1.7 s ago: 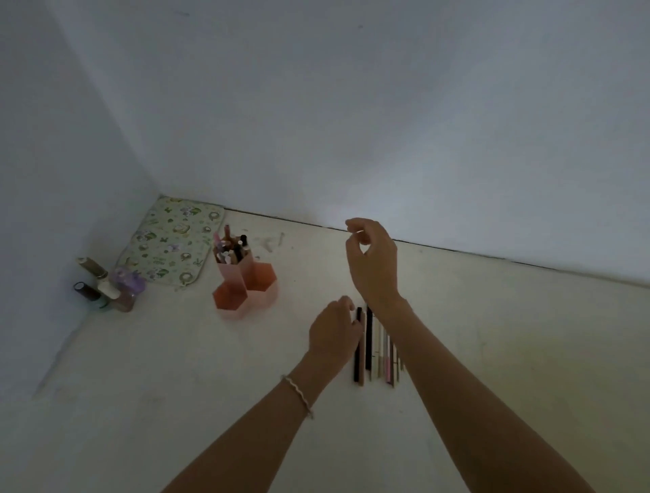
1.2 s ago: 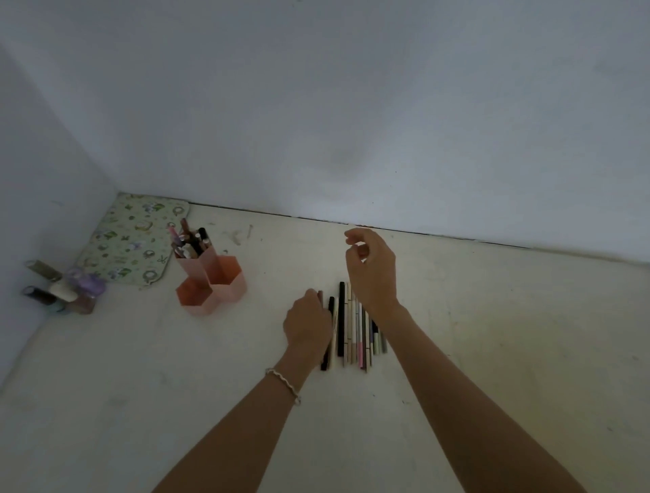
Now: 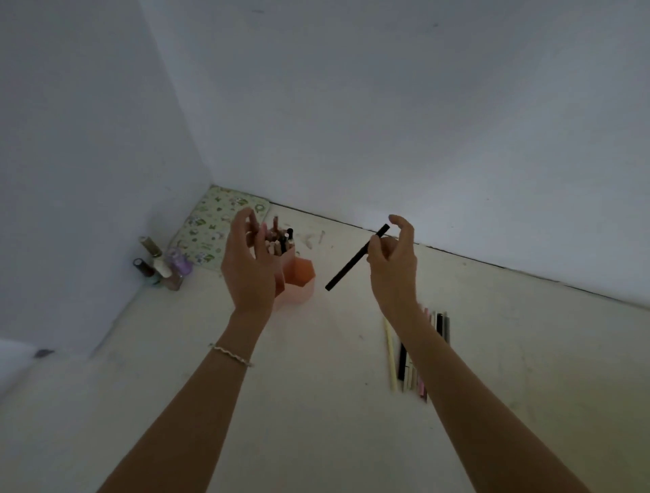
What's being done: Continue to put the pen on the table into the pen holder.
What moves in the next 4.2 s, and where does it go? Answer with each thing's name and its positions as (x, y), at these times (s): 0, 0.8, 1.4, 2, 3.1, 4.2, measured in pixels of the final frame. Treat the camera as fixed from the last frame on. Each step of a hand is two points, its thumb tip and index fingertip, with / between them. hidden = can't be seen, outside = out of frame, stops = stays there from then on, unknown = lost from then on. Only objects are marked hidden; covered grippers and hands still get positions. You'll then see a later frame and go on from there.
slim black pen: (357, 257) (330, 230) (275, 212) hidden hidden hidden
pale yellow pen: (390, 356) (390, 356) (390, 356) (390, 356) (371, 289) (291, 266)
thick black pen: (402, 358) (402, 358) (402, 358) (402, 358) (402, 342) (306, 265)
left hand: (262, 229)/(250, 212) (261, 229)/(264, 225) (202, 240)/(199, 219) (282, 248)/(287, 230) (376, 296)/(373, 262) (271, 275)/(275, 258)
right hand: (376, 239)/(382, 223) (355, 218)/(360, 199) (293, 199)/(293, 179) (339, 216)/(345, 191) (407, 299)/(413, 306) (327, 245)/(322, 239)

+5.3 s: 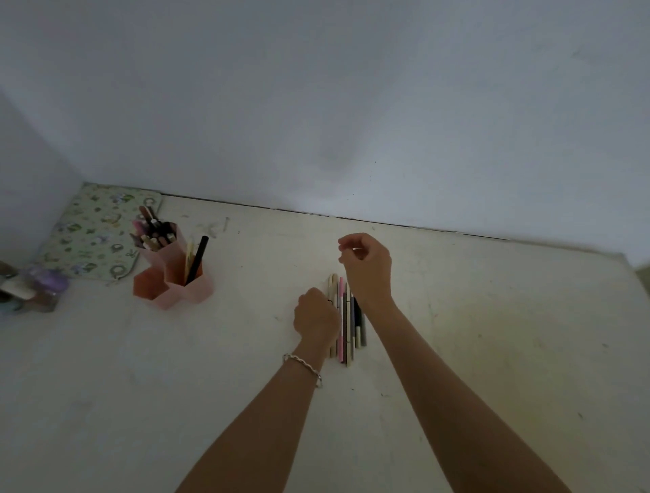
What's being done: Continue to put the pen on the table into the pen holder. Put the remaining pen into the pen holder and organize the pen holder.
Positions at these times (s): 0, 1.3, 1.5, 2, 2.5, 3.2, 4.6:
beige pen with dark band: (329, 290) (167, 257) (164, 255) (164, 255) (164, 255) hidden hidden
cream and gold pen: (333, 313) (243, 225) (205, 234) (182, 254) (182, 254) hidden hidden
beige capped pen: (336, 315) (336, 315) (336, 315) (336, 315) (328, 279) (295, 288) hidden
gray pen: (364, 325) (364, 325) (364, 325) (364, 325) (364, 325) (381, 290) hidden
white patterned pen: (332, 312) (332, 312) (332, 312) (332, 312) (332, 312) (332, 312) (315, 295)
left hand: (323, 305)/(321, 304) (169, 256)/(156, 237) (132, 269)/(113, 243) (311, 291)/(310, 293) (333, 298)/(318, 260) (298, 286)/(276, 242) (319, 310)/(309, 296)
right hand: (350, 253)/(339, 244) (256, 213)/(267, 184) (217, 224)/(230, 198) (311, 231)/(306, 209) (396, 264)/(390, 248) (379, 281)/(396, 258) (348, 253)/(338, 234)

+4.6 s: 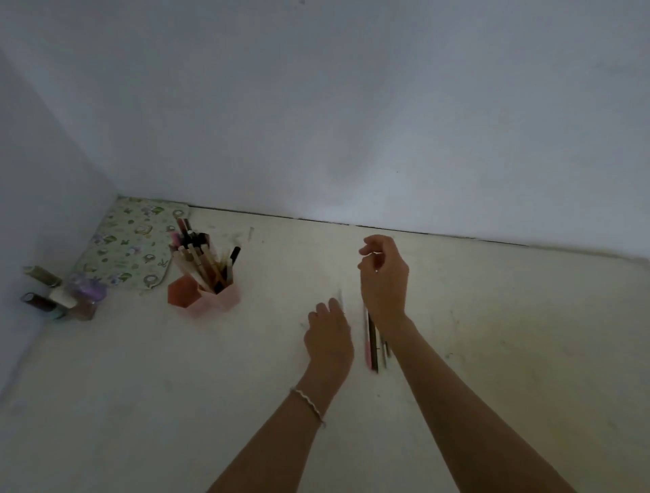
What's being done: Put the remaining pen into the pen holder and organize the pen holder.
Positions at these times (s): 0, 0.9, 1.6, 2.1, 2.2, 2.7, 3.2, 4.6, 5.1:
white patterned pen: (340, 302) (308, 273) (249, 275) (210, 277) (202, 277) stops
black pen with silver cap: (388, 348) (383, 301) (265, 242) (230, 268) (225, 272) stops
pink and silver pen: (368, 341) (368, 341) (368, 341) (368, 341) (368, 341) (370, 299) (323, 277) (216, 267) hidden
thin silver-gray pen: (383, 325) (383, 325) (383, 325) (383, 325) (383, 325) (383, 325) (387, 299) (231, 271) (231, 271)
left hand: (344, 317)/(334, 303) (313, 274)/(282, 234) (185, 261)/(172, 236) (230, 284)/(233, 264) (292, 292)/(293, 275) (368, 310)/(361, 291) (325, 298)/(314, 245) (311, 297)/(315, 286) (377, 330)/(361, 315)
right hand: (374, 261)/(364, 243) (384, 309)/(387, 311) (276, 234)/(289, 210) (276, 262)/(271, 242) (316, 258)/(311, 237) (405, 289)/(397, 273) (393, 310)/(392, 294) (339, 267)/(341, 238) (423, 305)/(425, 278)

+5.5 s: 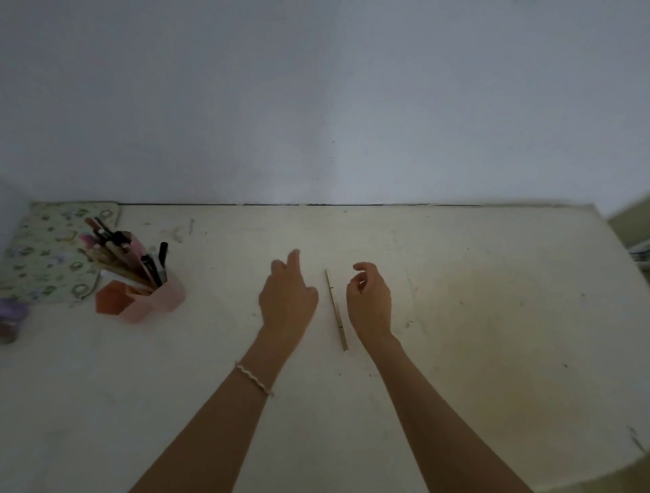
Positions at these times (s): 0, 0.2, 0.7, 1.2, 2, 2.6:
pink hexagonal pen holder: (139, 295) (139, 295) (139, 295) (139, 295) (142, 276) (136, 219)
dark brown pen: (297, 280) (275, 259) (105, 248) (130, 270) hidden hidden
slim gold pen: (336, 310) (331, 289) (277, 241) (174, 248) (180, 264) (180, 264)
left hand: (304, 285)/(292, 248) (284, 256)/(263, 216) (128, 251)/(85, 229) (100, 295)/(86, 269) (132, 290)/(93, 275) (133, 235)/(107, 228)
right hand: (357, 284)/(355, 268) (335, 295)/(338, 284) (287, 235)/(303, 198) (185, 243)/(204, 206) (151, 294)/(165, 269) (151, 237)/(165, 220)

